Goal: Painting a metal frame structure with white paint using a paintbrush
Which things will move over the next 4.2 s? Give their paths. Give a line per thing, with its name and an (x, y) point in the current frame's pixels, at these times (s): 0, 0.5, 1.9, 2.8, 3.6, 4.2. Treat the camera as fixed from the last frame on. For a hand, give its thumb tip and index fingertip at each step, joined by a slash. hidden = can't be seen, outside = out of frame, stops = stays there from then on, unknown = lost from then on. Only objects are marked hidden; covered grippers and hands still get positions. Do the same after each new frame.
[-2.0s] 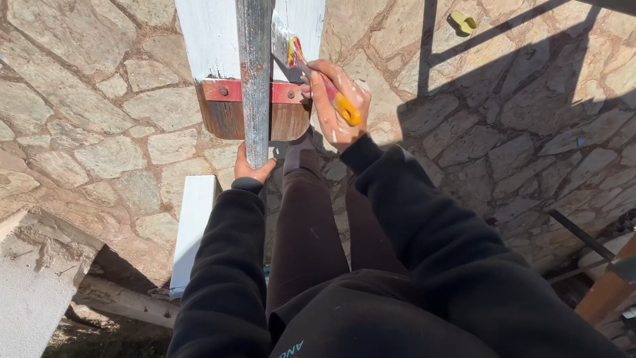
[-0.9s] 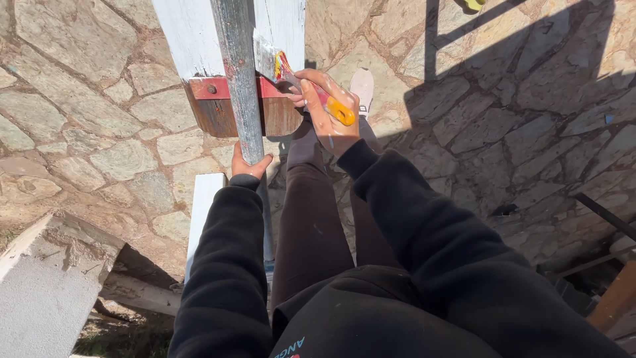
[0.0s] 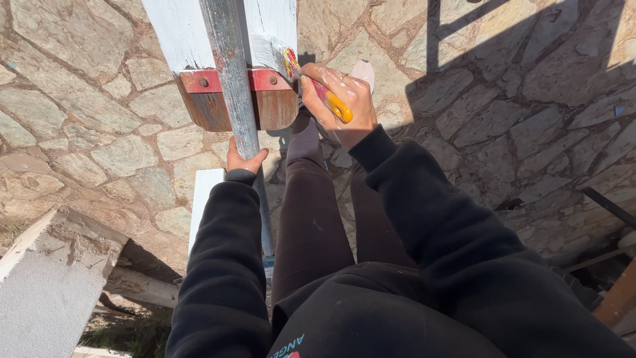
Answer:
paintbrush with red and yellow handle: (306, 80) (305, 75) (325, 80) (306, 17) outside outside
right hand: (302, 80)/(300, 71) (302, 75)/(299, 68) (331, 80)/(326, 79) (318, 15)/(312, 12) outside outside

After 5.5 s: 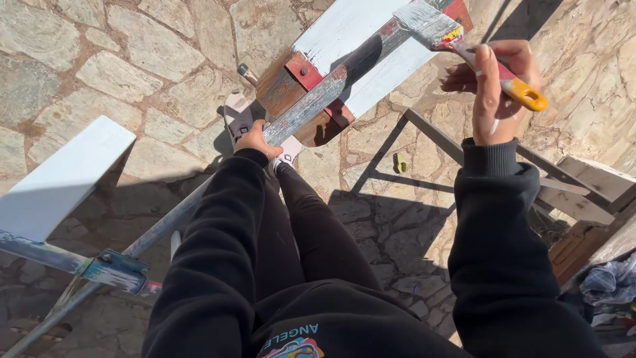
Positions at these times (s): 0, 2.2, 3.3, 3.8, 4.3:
paintbrush with red and yellow handle: (469, 54) (364, 9) (577, 353) outside outside
left hand: (278, 148)/(262, 123) (277, 152)/(261, 127) (282, 177)/(270, 154) unknown
right hand: (481, 52)/(480, 61) outside outside/(569, 346) outside outside

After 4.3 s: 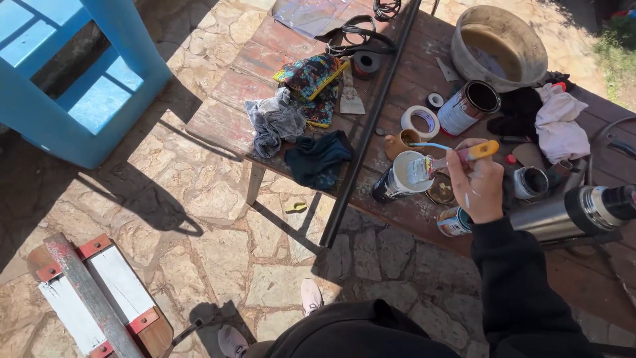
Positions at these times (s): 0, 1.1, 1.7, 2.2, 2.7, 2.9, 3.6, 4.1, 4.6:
paintbrush with red and yellow handle: (449, 162) (429, 157) (495, 164) (505, 162) (477, 160) (382, 149) outside outside outside
left hand: (226, 341)/(215, 342) outside outside outside outside outside outside outside outside
right hand: (451, 152)/(455, 161) (420, 160)/(425, 159) (516, 157)/(507, 163) (532, 163)/(528, 170) (497, 167)/(490, 177) (406, 154)/(399, 166) outside outside outside

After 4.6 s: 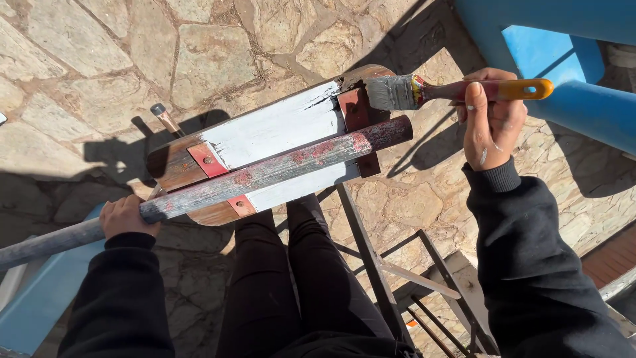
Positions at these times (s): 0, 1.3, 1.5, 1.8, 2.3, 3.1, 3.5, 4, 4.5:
paintbrush with red and yellow handle: (455, 91) (435, 63) (423, 58) (398, 85) (406, 88) (370, 110) (410, 115) (402, 115) (434, 83)
left hand: (154, 211)/(141, 209) (151, 216)/(139, 214) (152, 215)/(139, 216) (153, 216)/(138, 215) (155, 222)/(140, 213) (159, 225)/(146, 207) (154, 224)/(144, 212) stops
right hand: (476, 83)/(474, 82) (453, 58)/(450, 55) (431, 53)/(418, 54) (408, 92)/(396, 79) (410, 75)/(408, 75) (352, 118)/(372, 107) (426, 101)/(427, 109) (411, 103)/(414, 108) (444, 67)/(452, 86)

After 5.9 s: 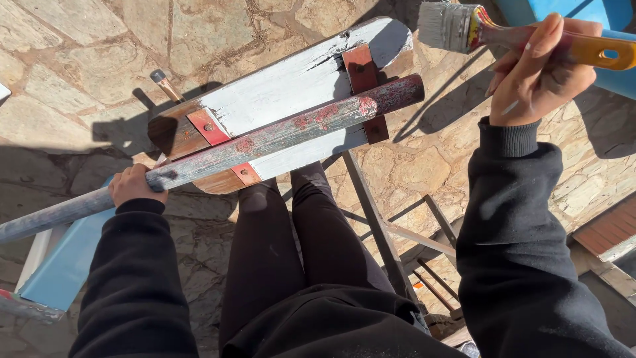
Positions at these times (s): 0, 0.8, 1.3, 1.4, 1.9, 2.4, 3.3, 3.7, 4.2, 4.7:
paintbrush with red and yellow handle: (517, 38) (474, 36) (466, 48) (477, 48) (522, 31) (477, 49) (476, 45) (487, 52) (476, 62) (483, 47)
right hand: (556, 27)/(540, 37) (500, 19)/(490, 33) (479, 38)/(474, 47) (489, 40)/(486, 44) (551, 26)/(546, 21) (491, 42)/(484, 37) (483, 44)/(484, 37) (495, 51)/(496, 42) (486, 55)/(482, 54) (494, 37)/(496, 35)

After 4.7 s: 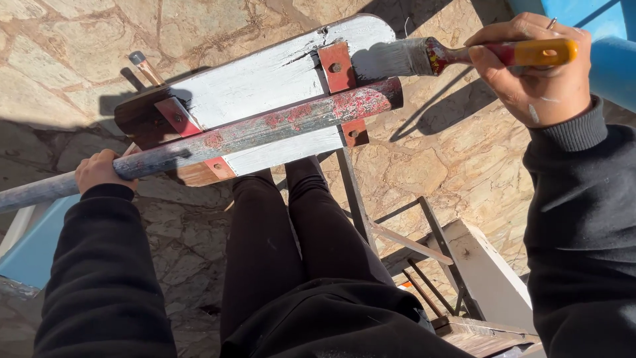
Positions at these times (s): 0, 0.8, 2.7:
paintbrush with red and yellow handle: (461, 56) (447, 46) hidden
right hand: (473, 45)/(476, 44) (456, 36)/(451, 37) unknown

